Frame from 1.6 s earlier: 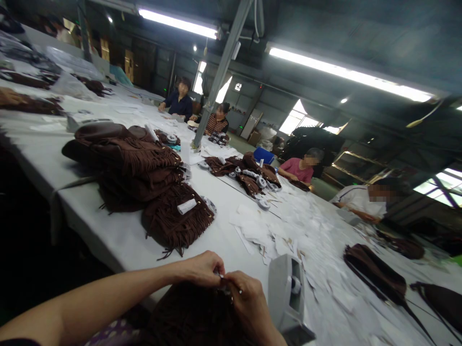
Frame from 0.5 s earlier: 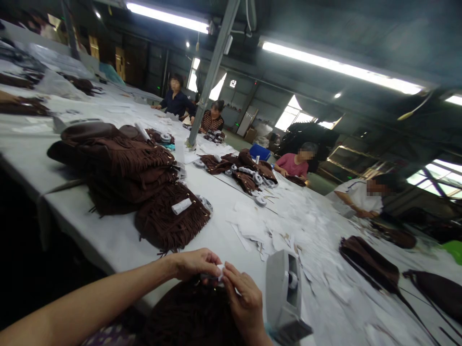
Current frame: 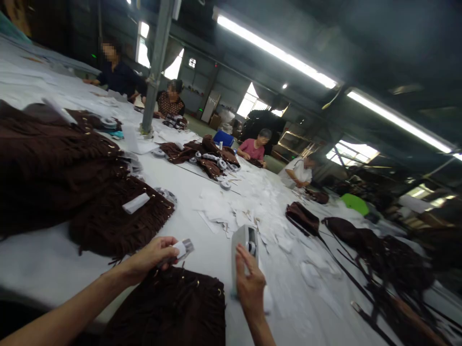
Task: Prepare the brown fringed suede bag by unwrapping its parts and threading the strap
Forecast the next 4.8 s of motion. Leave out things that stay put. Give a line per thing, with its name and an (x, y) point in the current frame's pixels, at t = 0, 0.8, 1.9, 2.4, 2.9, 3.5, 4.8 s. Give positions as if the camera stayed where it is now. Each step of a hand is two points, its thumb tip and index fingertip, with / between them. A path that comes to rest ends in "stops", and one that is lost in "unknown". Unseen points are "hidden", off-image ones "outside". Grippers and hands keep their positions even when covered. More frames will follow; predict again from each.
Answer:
right hand: (239, 257)/(238, 246) (267, 275)/(263, 277) unknown

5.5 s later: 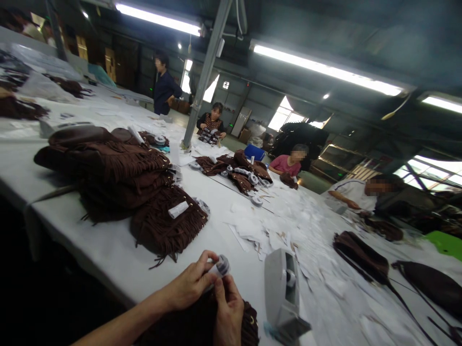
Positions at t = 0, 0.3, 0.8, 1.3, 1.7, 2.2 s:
brown fringed suede bag: (191, 327) (191, 327) (191, 327) (191, 327) (191, 327) (209, 312)
rolled strap in white wrapping: (219, 266) (220, 268) (221, 267) (221, 275) (216, 259) (199, 240)
left hand: (218, 271)/(221, 264) (218, 275)/(223, 259) (219, 276)/(224, 254) (213, 288)/(222, 249) (214, 262)/(213, 245) (203, 246)/(202, 235)

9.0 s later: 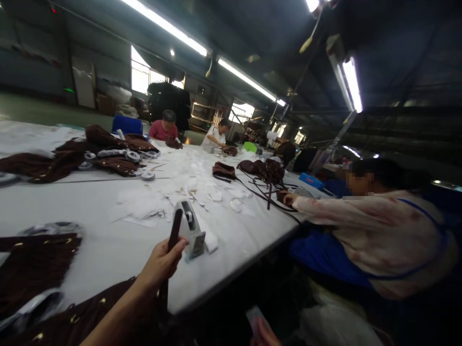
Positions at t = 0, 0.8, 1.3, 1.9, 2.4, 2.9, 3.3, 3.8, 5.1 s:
translucent plastic sleeve: hidden (214, 310) (224, 288) (217, 290) (216, 290) (216, 293) (220, 290) (215, 292) (258, 277)
left hand: (184, 240)/(184, 244) (214, 296)/(205, 319) (200, 312)/outside (197, 312)/outside (198, 313)/outside (200, 315)/outside (200, 316)/outside (198, 311)/(201, 320) (224, 304)/(225, 309)

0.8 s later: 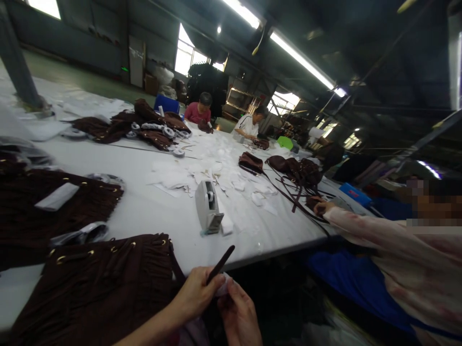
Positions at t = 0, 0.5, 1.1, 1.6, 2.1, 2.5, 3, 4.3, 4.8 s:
translucent plastic sleeve: (224, 284) (236, 269) (229, 268) (228, 268) (227, 270) (232, 269) (227, 269) (274, 271) (267, 272)
left hand: (226, 272)/(214, 288) (211, 280)/(201, 307) (209, 280)/(197, 310) (209, 281)/(197, 310) (211, 283)/(199, 311) (210, 284)/(199, 309) (210, 279)/(210, 288) (235, 283)/(234, 287) (249, 283)/(245, 284)
right hand: (230, 280)/(227, 280) (245, 266)/(243, 267) (237, 263)/(236, 265) (237, 263)/(233, 267) (237, 263)/(231, 266) (242, 261)/(236, 265) (234, 266)/(228, 272) (264, 274)/(261, 280) unknown

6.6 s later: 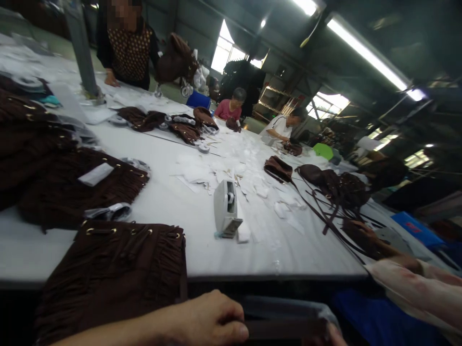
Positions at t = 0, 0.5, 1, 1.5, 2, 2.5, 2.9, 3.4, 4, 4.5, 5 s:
brown fringed suede bag: (119, 271) (119, 271) (119, 271) (119, 271) (113, 255) (112, 264) stops
translucent plastic sleeve: hidden hidden hidden (253, 272) (232, 253) (235, 247) (223, 255) (225, 274) (263, 278) (200, 274) (219, 267)
left hand: (244, 330)/(241, 337) (269, 316)/(263, 314) (254, 294)/(245, 297) (207, 260)/(199, 266) (186, 242)/(191, 236) (189, 248)/(184, 256) (192, 250)/(196, 243) (205, 260)/(203, 267) (194, 241)/(192, 245) (204, 258)/(201, 261) (190, 251)/(189, 254)

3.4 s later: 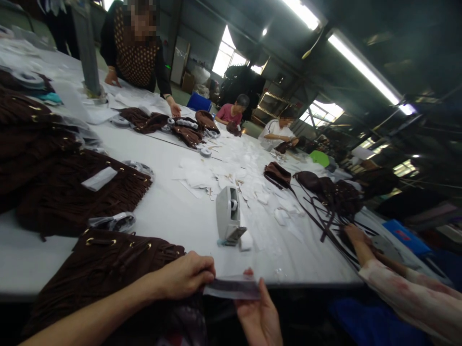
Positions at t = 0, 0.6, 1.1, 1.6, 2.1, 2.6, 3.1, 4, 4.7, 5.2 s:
brown fringed suede bag: (112, 274) (112, 274) (112, 274) (112, 274) (112, 274) (112, 274) (112, 274) (111, 283) (112, 282) (106, 279)
translucent plastic sleeve: (232, 287) (268, 290) (207, 288) (225, 280) (205, 275) (198, 270) (200, 268) (201, 268) (194, 267) (210, 277)
left hand: (213, 274)/(211, 281) (199, 252)/(197, 256) (212, 271)/(208, 273) (195, 262)/(194, 265) (196, 270)/(196, 272) (194, 256)/(193, 259) (191, 265)/(190, 258) (186, 270)/(187, 259) (183, 267)/(192, 251) (194, 261)/(185, 266)
right hand: (261, 276)/(255, 272) (346, 327)/(323, 326) (219, 289)/(214, 299) (234, 283)/(236, 291) (210, 276)/(215, 291) (207, 268)/(212, 283) (208, 265)/(209, 281) (210, 262)/(210, 277) (201, 263)/(200, 274) (224, 282)/(210, 298)

